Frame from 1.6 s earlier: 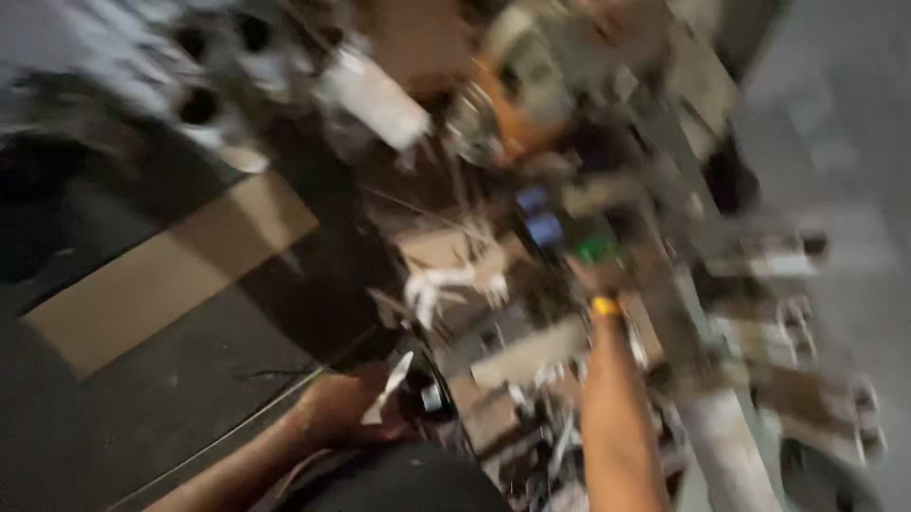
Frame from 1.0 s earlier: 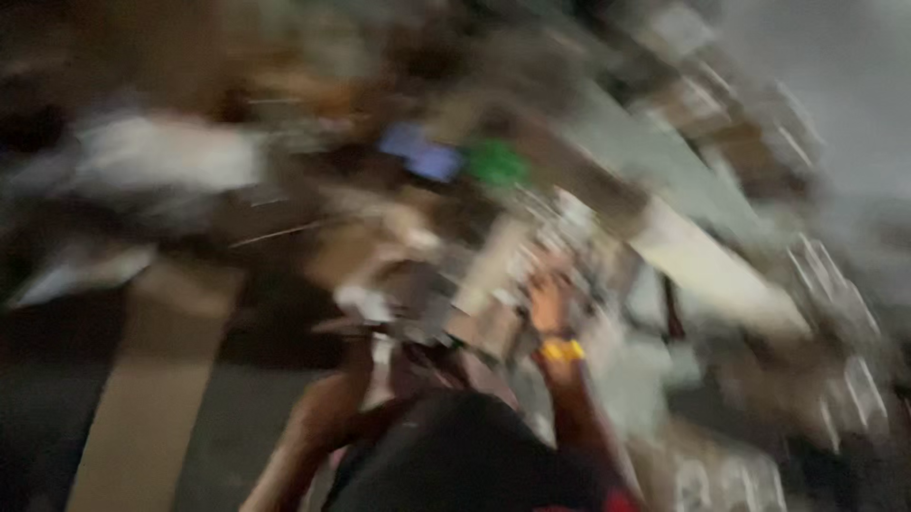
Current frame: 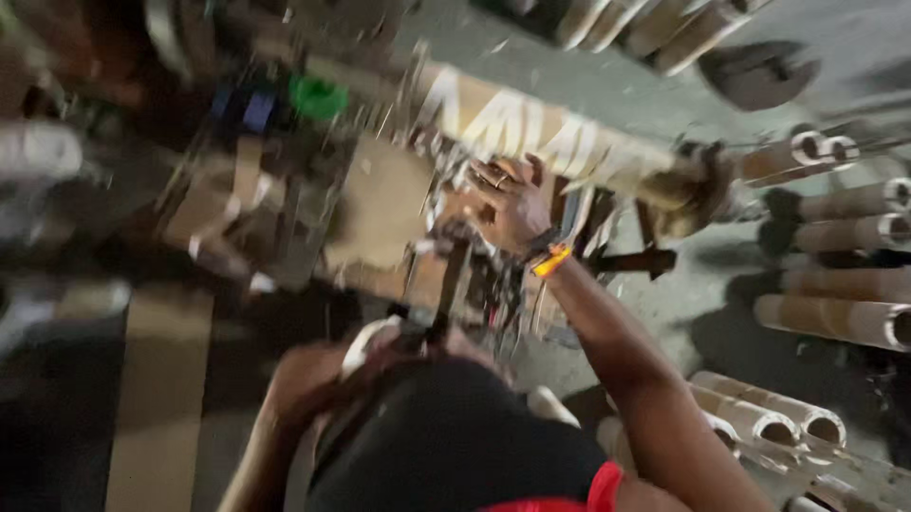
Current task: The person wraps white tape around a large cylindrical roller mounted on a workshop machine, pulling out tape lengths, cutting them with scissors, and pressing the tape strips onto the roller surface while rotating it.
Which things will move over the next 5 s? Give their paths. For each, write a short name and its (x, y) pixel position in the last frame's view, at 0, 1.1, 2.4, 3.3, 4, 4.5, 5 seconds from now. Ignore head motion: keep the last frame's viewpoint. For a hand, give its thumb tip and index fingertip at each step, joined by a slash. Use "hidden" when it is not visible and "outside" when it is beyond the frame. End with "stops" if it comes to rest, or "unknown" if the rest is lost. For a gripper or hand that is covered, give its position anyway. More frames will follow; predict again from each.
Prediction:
white tape roll: (364, 346) (292, 281) (361, 350) (381, 336) (362, 323) (335, 330) (330, 331)
left hand: (378, 359)/(369, 342) (307, 295)/(318, 272) (382, 366)/(378, 328) (407, 352)/(395, 326) (383, 339)/(376, 314) (352, 342)/(349, 317) (346, 342)/(344, 317)
right hand: (466, 211)/(468, 167) (533, 337)/(527, 323) (631, 310)/(626, 310) (648, 303)/(645, 305) (642, 284)/(640, 287) (624, 273)/(620, 277) (619, 272)/(623, 279)

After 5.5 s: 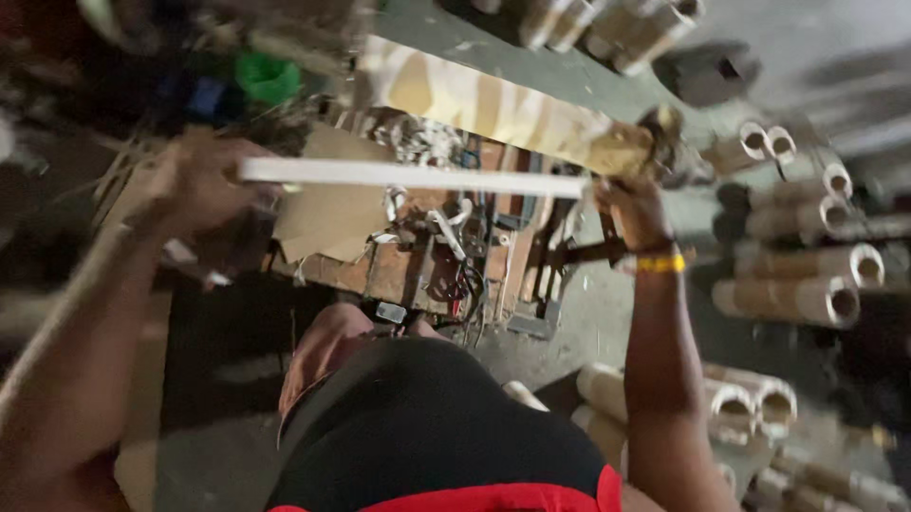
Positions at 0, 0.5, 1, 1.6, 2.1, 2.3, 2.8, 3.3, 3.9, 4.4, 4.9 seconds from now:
white tape roll: (248, 169) (284, 53) (309, 62) (315, 63) (283, 137) (265, 177) (204, 317) outside (80, 7) outside (111, 4)
left hand: (274, 192)/(275, 164) (291, 83)/(319, 54) (314, 76)/(331, 54) (320, 66)/(336, 40) (323, 172)/(313, 167) (321, 230)/(303, 237) (218, 334)/(174, 238) outside outside outside (109, 38)/outside
right hand: (605, 189)/(604, 191) (609, 136)/(642, 139) (619, 146)/(657, 148) (617, 132)/(665, 131) (376, 211)/(398, 177) (334, 226)/(315, 193) (233, 305)/(223, 290) (152, 237)/(147, 230) outside outside outside

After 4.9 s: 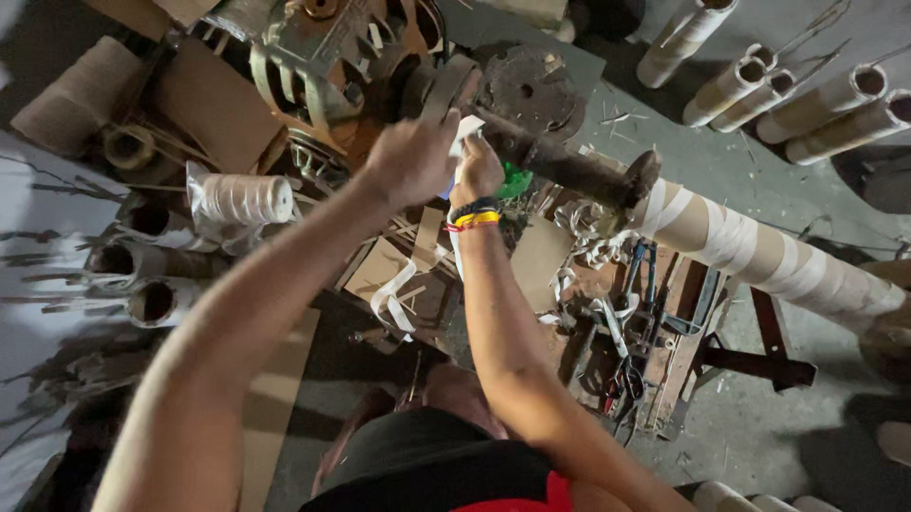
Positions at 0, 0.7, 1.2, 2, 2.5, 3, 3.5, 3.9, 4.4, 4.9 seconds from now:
white tape roll: (458, 138) (350, 376) (344, 433) (373, 423) (388, 415) (387, 419) (398, 421) (409, 437) (406, 446) (388, 464)
left hand: (450, 165)/(449, 121) (370, 377)/(322, 342) (363, 439)/(323, 403) (383, 446)/(372, 413) (388, 449)/(383, 409) (396, 455)/(386, 411) (388, 434)/(372, 396) (409, 392)/(411, 381) (421, 382)/(420, 382) (408, 389)/(414, 382)
right hand: (470, 124)/(464, 116) (427, 299)/(421, 300) (417, 333)/(410, 337) (411, 382)/(398, 380) (410, 399)/(395, 389) (403, 406)/(386, 405) (414, 402)/(393, 401) (420, 402)/(402, 396) (419, 407)/(402, 407) (411, 441)/(393, 446)

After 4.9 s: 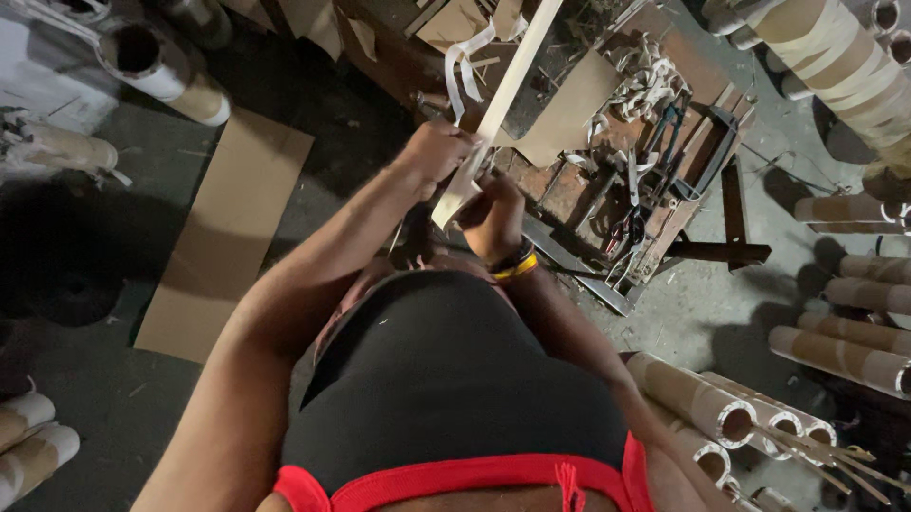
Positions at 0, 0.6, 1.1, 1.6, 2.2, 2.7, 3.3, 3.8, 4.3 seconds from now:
white tape roll: (458, 201) (454, 215) (577, 124) outside outside outside (342, 289) (357, 282) (639, 17)
left hand: (476, 146)/(479, 146) (446, 127)/(445, 139) (417, 102)/(418, 115) (372, 147)/(376, 145) (375, 161)/(366, 168) (391, 179)/(385, 182) (452, 110)/(446, 120) (455, 107)/(458, 109) (382, 135)/(392, 141)
right hand: (487, 180)/(468, 180) (479, 209)/(464, 195) (593, 134)/(581, 117) outside outside unknown

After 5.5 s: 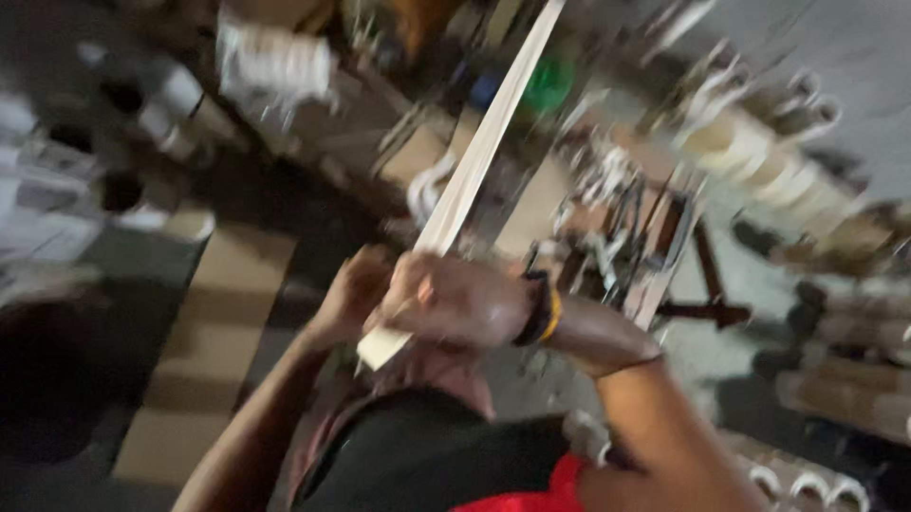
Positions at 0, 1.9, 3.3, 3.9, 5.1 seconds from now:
white tape roll: (384, 344) outside outside hidden (530, 242)
left hand: (394, 282)/(388, 289) (370, 299)/(369, 301) (355, 291)/(352, 295) (382, 306)/(381, 306) (366, 273)/(369, 268)
right hand: (418, 320)/(400, 313) outside outside unknown

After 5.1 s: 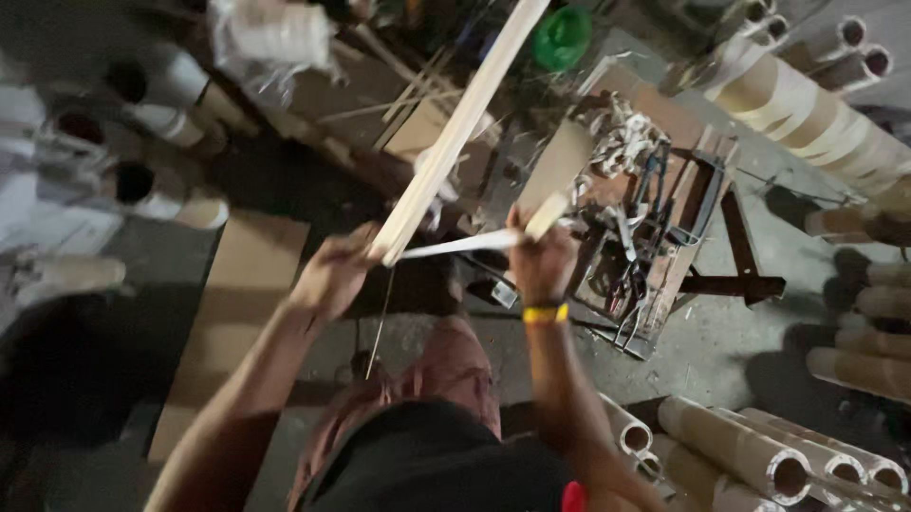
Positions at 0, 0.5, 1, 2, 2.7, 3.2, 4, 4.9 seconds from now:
white tape roll: (547, 215) outside (578, 18) (479, 285) hidden hidden (346, 392) (637, 41)
left hand: (374, 253)/(378, 248) (357, 296)/(356, 293) (381, 288)/(379, 286) (381, 219)/(394, 223) (343, 282)/(345, 289) (345, 293)/(345, 311) (390, 260)/(395, 247) (382, 264)/(391, 269)
right hand: (551, 216)/(539, 208) outside unknown

